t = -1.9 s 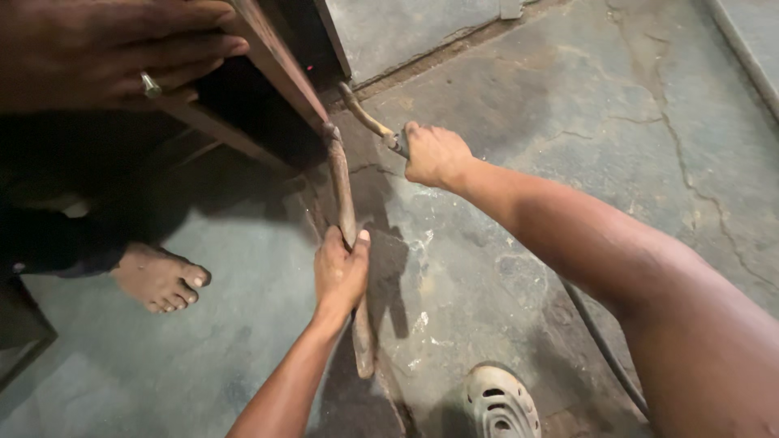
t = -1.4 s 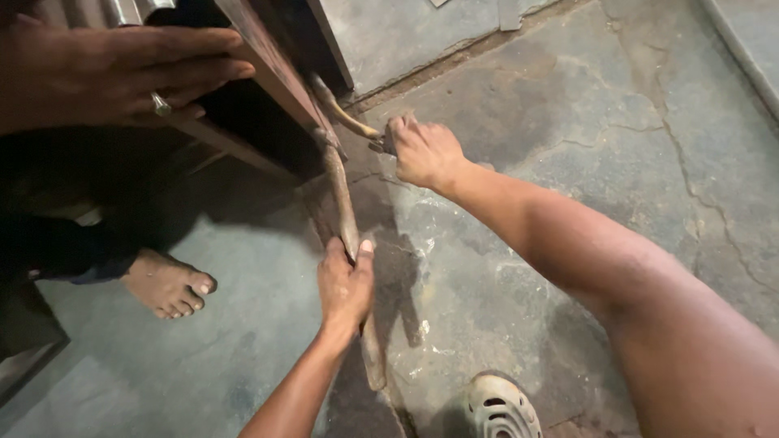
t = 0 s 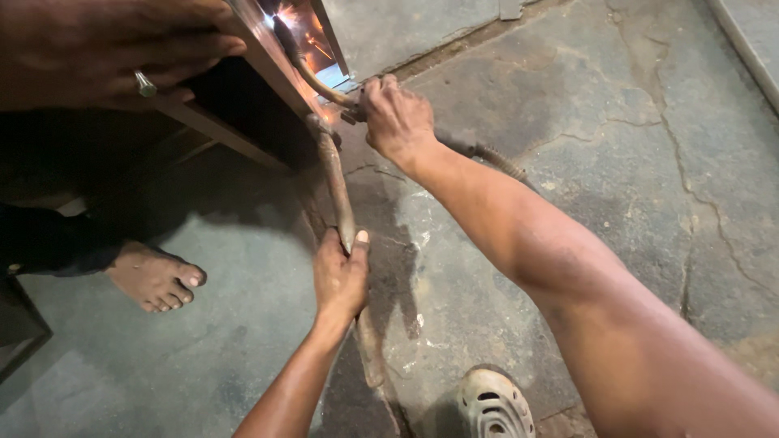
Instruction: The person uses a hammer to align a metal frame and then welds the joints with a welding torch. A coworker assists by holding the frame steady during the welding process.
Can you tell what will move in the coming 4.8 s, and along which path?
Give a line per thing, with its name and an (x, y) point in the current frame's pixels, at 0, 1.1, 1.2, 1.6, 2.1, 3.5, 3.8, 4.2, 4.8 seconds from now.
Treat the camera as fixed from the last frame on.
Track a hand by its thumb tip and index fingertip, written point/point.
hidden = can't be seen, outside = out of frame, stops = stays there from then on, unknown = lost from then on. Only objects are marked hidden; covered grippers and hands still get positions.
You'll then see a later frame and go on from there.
wooden-handled ball-peen hammer: (347, 234) (349, 235) (346, 235) (339, 213) (332, 203) (332, 221) (326, 203) (321, 262) (242, 344)
welding torch with cable: (363, 111) (368, 95) (372, 95) (364, 81) (354, 68) (407, 102) (436, 135) (436, 154) (422, 252)
left hand: (363, 234)/(355, 247) (364, 226)/(358, 244) (363, 226)/(357, 243) (360, 209)/(353, 226) (351, 195)/(346, 214) (352, 212)/(343, 228) (345, 199)/(327, 206) (341, 253)/(314, 245) (254, 333)/(240, 336)
right hand: (380, 119)/(379, 94) (377, 119)/(377, 91) (379, 120)/(378, 93) (374, 101)/(375, 68) (370, 87)/(371, 56) (404, 129)/(410, 100) (434, 157)/(442, 140) (428, 179)/(437, 161) (416, 282)/(412, 263)

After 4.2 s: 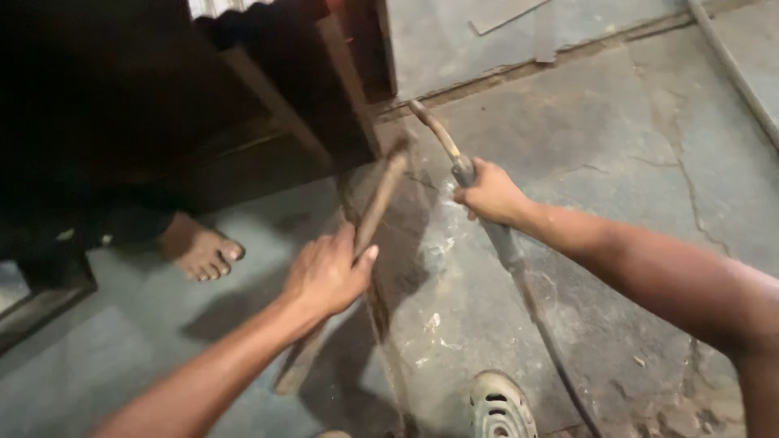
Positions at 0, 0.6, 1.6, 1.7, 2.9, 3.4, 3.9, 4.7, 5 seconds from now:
wooden-handled ball-peen hammer: (353, 253) (261, 329) (249, 324) (247, 326) (259, 318) (233, 161) (286, 194) (149, 364) outside
welding torch with cable: (465, 174) (442, 262) (414, 262) (416, 261) (432, 270) (436, 267) (430, 271) (412, 259) (281, 222)
left hand: (372, 247)/(348, 237) (274, 320)/(259, 323) (232, 354)/(234, 334) (233, 355)/(234, 332) (271, 316)/(258, 310) (255, 164)/(241, 178) (299, 169)/(309, 195) (165, 354)/(164, 355) outside
right hand: (456, 195)/(465, 181) (434, 289)/(431, 272) (412, 289)/(416, 268) (415, 288)/(417, 266) (431, 294)/(431, 277) (433, 292)/(434, 275) (429, 297)/(427, 277) (408, 284)/(405, 265) (281, 252)/(281, 234)

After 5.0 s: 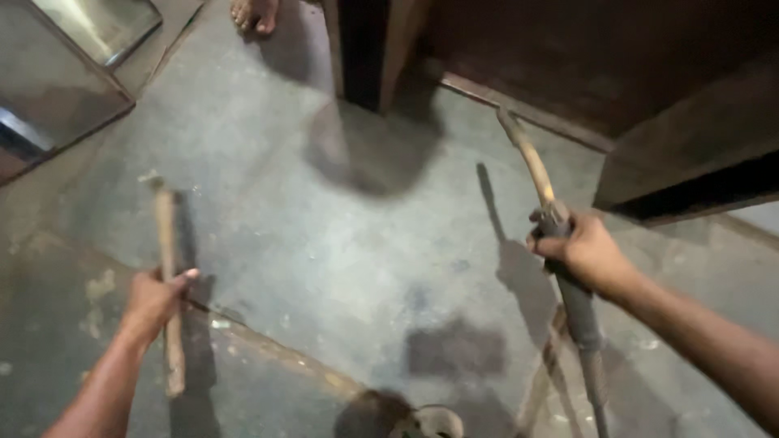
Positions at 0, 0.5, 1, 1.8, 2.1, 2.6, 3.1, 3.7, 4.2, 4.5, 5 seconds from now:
wooden-handled ball-peen hammer: (169, 277) (167, 266) (165, 256) (176, 116) (222, 50) (302, 117) (273, 83) (279, 65) (274, 66) (265, 58) (271, 68)
welding torch with cable: (555, 224) (484, 213) (479, 240) (329, 156) (326, 87) (347, 68) (351, 47) (345, 31) (352, 34) stops
left hand: (204, 265)/(191, 267) (280, 3)/(281, 16) (240, 242)/(237, 249) (198, 124)/(194, 120) (242, 63)/(239, 61) (305, 120)/(314, 104) (279, 97)/(287, 86) (287, 76)/(285, 68) (285, 69)/(288, 56) (273, 69)/(276, 57) (278, 77)/(280, 67)
right hand: (536, 247)/(534, 229) (468, 230)/(476, 220) (448, 263)/(470, 235) (312, 175)/(327, 171) (306, 104)/(321, 105) (323, 72)/(342, 64) (329, 50)/(352, 37) (323, 29)/(345, 29) (333, 26)/(354, 34) (334, 26)/(352, 25) (332, 30)/(344, 18)

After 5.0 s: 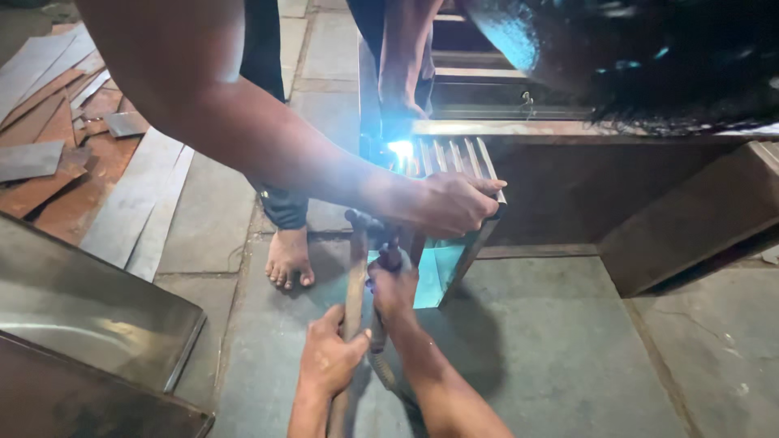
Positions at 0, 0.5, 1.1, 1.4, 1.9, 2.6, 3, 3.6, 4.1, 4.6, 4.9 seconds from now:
wooden-handled ball-peen hammer: (352, 326) (358, 322) (337, 339) (327, 365) (317, 359) (380, 414) (410, 417) (440, 406) stops
welding torch with cable: (388, 258) (391, 259) (391, 297) (399, 321) (402, 319) (525, 353) (480, 335) (478, 314) (466, 310) stops
left hand: (365, 332)/(356, 319) (371, 326)/(363, 310) (351, 345)/(345, 335) (337, 363)/(329, 355) (330, 355)/(324, 351) (397, 411)/(389, 406) (425, 417)/(411, 410) (452, 398)/(436, 392) (454, 397)/(442, 400) stops
right hand: (372, 266)/(378, 253) (374, 270)/(377, 258) (374, 314)/(380, 301) (385, 341)/(386, 334) (398, 354)/(403, 355) (525, 377)/(533, 381) (491, 352)/(485, 344) (493, 321)/(490, 299) (471, 317)/(473, 301) stops

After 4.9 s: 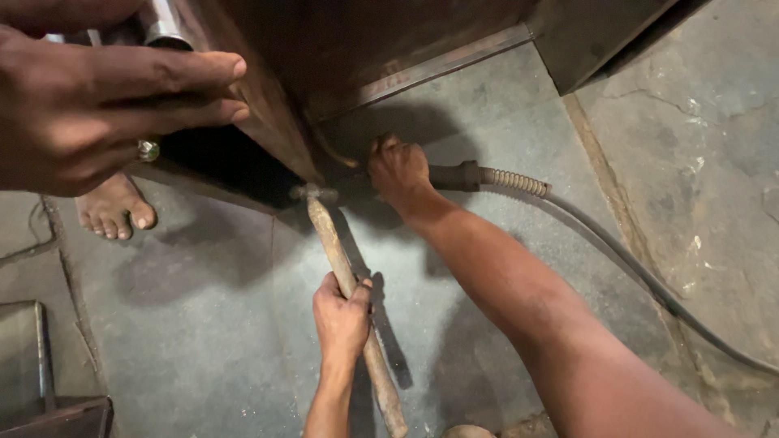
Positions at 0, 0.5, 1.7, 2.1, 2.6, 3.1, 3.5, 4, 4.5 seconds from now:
wooden-handled ball-peen hammer: (351, 294) (352, 295) (347, 291) (336, 281) (328, 290) (298, 287) (312, 291) (315, 288) (309, 283)
welding torch with cable: (375, 169) (372, 167) (359, 148) (363, 171) (375, 150) (398, 118) (389, 117) (340, 74) (340, 75)
left hand: (366, 281)/(360, 286) (366, 281)/(360, 284) (359, 269)/(354, 275) (350, 265)/(346, 270) (343, 274)/(334, 274) (319, 277)/(311, 274) (332, 278)/(315, 267) (335, 278)/(323, 271) (333, 276)/(316, 268)
right hand: (378, 174)/(386, 148) (377, 169)/(380, 151) (365, 162)/(366, 154) (366, 177)/(376, 170) (384, 162)/(386, 151) (404, 137)/(411, 116) (399, 139)/(399, 111) (363, 111)/(365, 58) (365, 88)/(366, 56)

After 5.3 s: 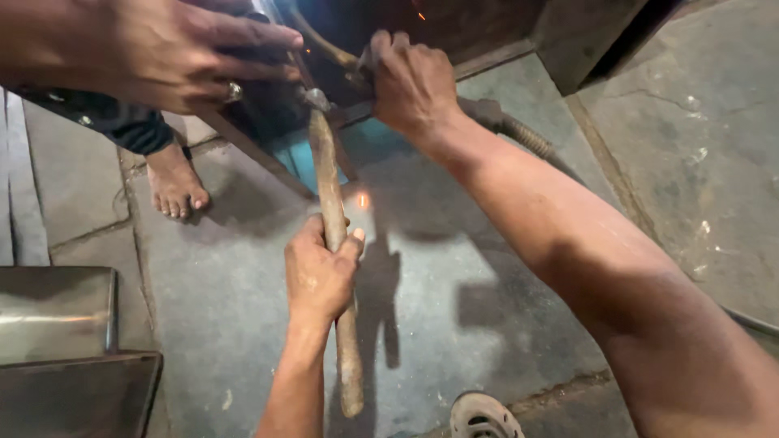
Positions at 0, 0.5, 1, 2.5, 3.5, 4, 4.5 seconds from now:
wooden-handled ball-peen hammer: (336, 241) (332, 238) (358, 249) (371, 250) (388, 257) (390, 262) (389, 264)
welding torch with cable: (364, 71) (353, 71) (363, 121) (373, 129) (383, 154) stops
left hand: (357, 232)/(345, 227) (356, 230)/(344, 223) (374, 229)/(367, 234) (390, 238)/(383, 241) (402, 242)/(396, 249) stops
right hand: (380, 84)/(388, 53) (370, 82)/(372, 52) (371, 141)/(374, 114) (389, 135)/(390, 114) (396, 168)/(398, 148) (402, 158)/(398, 137) (398, 165)/(401, 147)

